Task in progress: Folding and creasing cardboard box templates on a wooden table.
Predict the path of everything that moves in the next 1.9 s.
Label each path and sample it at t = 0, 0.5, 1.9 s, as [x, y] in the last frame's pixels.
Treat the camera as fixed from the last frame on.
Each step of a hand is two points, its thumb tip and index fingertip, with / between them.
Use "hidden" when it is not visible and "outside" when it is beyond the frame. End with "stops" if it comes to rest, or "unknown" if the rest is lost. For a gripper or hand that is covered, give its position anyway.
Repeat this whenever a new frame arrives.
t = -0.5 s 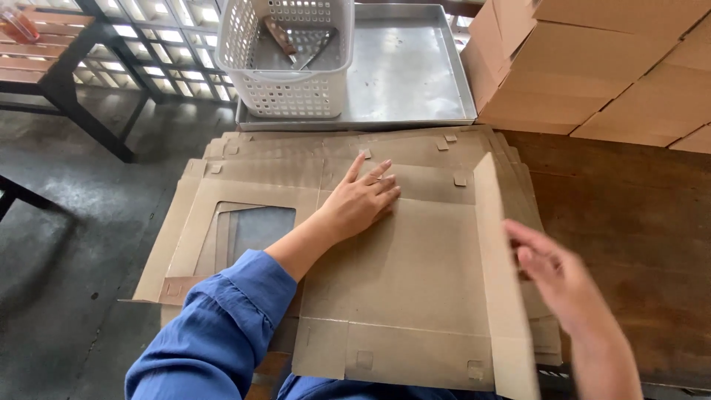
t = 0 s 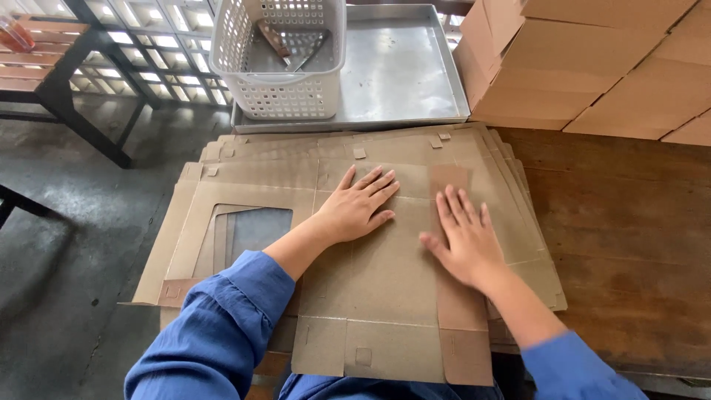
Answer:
brown cardboard box template: [380, 264] [379, 266] [329, 257]
left hand: [393, 213]/[398, 182] [393, 212]/[396, 181] outside/[347, 324]
right hand: [418, 238]/[438, 196] [456, 279]/[466, 219] [343, 310]/[345, 251]

